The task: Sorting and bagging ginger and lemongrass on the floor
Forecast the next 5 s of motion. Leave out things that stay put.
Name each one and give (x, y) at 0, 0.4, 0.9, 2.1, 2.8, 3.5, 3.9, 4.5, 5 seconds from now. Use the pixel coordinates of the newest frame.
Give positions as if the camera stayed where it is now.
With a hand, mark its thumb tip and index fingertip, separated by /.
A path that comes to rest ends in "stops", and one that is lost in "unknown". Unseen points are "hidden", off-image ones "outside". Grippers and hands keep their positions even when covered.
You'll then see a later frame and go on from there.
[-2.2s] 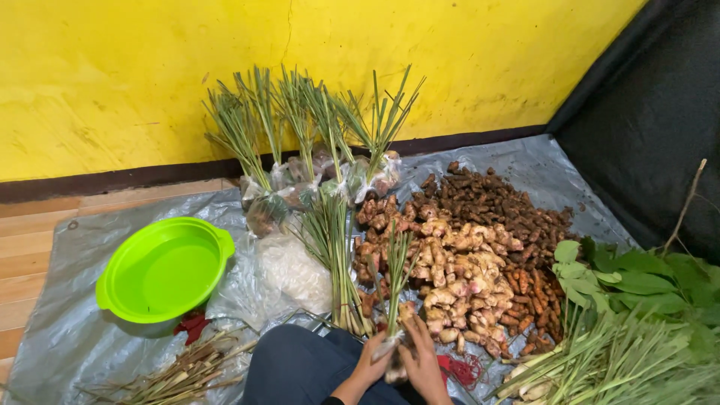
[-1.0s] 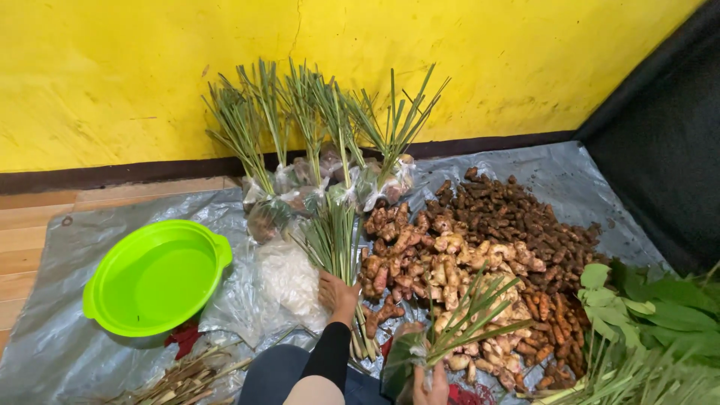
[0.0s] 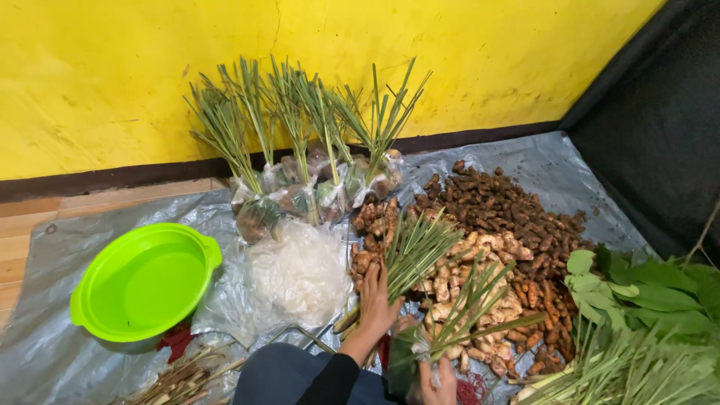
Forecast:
tied plastic bag of roots, leaves and lemongrass: (415, 353) (381, 307) (363, 262) (303, 218) stops
left hand: (402, 297)/(386, 265) (350, 277)/(366, 268) (336, 250)/(330, 235) (336, 267)/(324, 256) (346, 274)/(336, 259) (386, 346)/(384, 338) (331, 321)/(322, 304) (318, 320)/(322, 309) outside
right hand: (423, 359)/(429, 354) (392, 299)/(395, 297) (369, 258)/(373, 257) (308, 212)/(314, 214) (396, 295)/(392, 294) (449, 378)/(442, 379) (438, 385)/(432, 388) (435, 387)/(428, 390) (455, 378)/(450, 356)

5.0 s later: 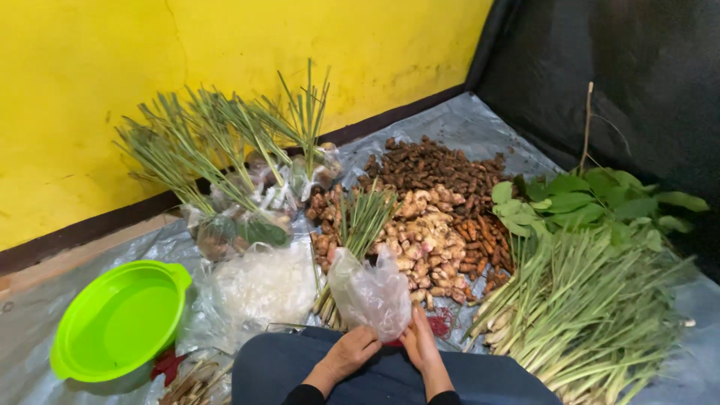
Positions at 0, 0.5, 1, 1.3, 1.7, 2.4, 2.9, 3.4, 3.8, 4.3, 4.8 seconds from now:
bunch of trimmed lemongrass stalks: (359, 234) (359, 234) (359, 234) (359, 234) (359, 234) (359, 234) (359, 234) (353, 256) stops
small clear plastic bag: (371, 295) (399, 327) (402, 338) (401, 331) (411, 323) (401, 337) (400, 336) (403, 333) (403, 337) (400, 335) (406, 327)
left hand: (379, 345)/(379, 345) (362, 305)/(349, 286) (376, 309)/(367, 290) (383, 310)/(381, 298) (399, 337)/(393, 297) (391, 323)/(388, 321) (370, 311)/(365, 293) (360, 297)/(327, 283) (358, 296)/(329, 275) (351, 293)/(337, 284) (405, 330)/(390, 299)
right hand: (414, 311)/(409, 298) (423, 338)/(425, 341) (414, 334)/(425, 312) (421, 348)/(416, 323) (446, 323)/(431, 316) (425, 332)/(423, 331) (426, 332)/(421, 322) (438, 323)/(431, 318) (441, 323)/(431, 320) (438, 324)/(428, 319) (432, 326)/(427, 316)

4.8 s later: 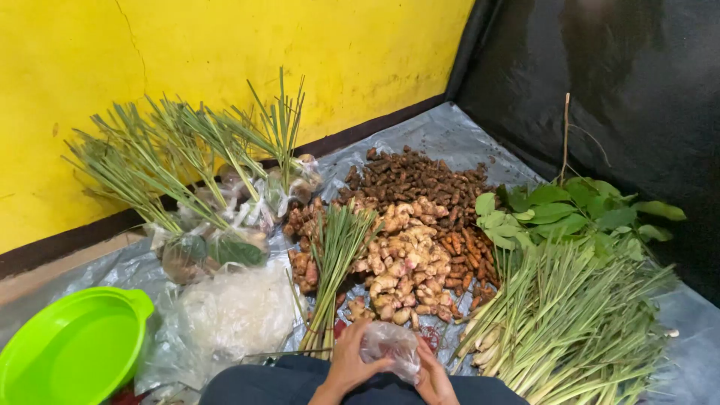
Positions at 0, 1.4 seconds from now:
small clear plastic bag: (390, 350) (385, 364)
left hand: (388, 355)/(372, 321) (362, 363)/(371, 363)
right hand: (418, 347)/(412, 335) (365, 309)/(361, 304)

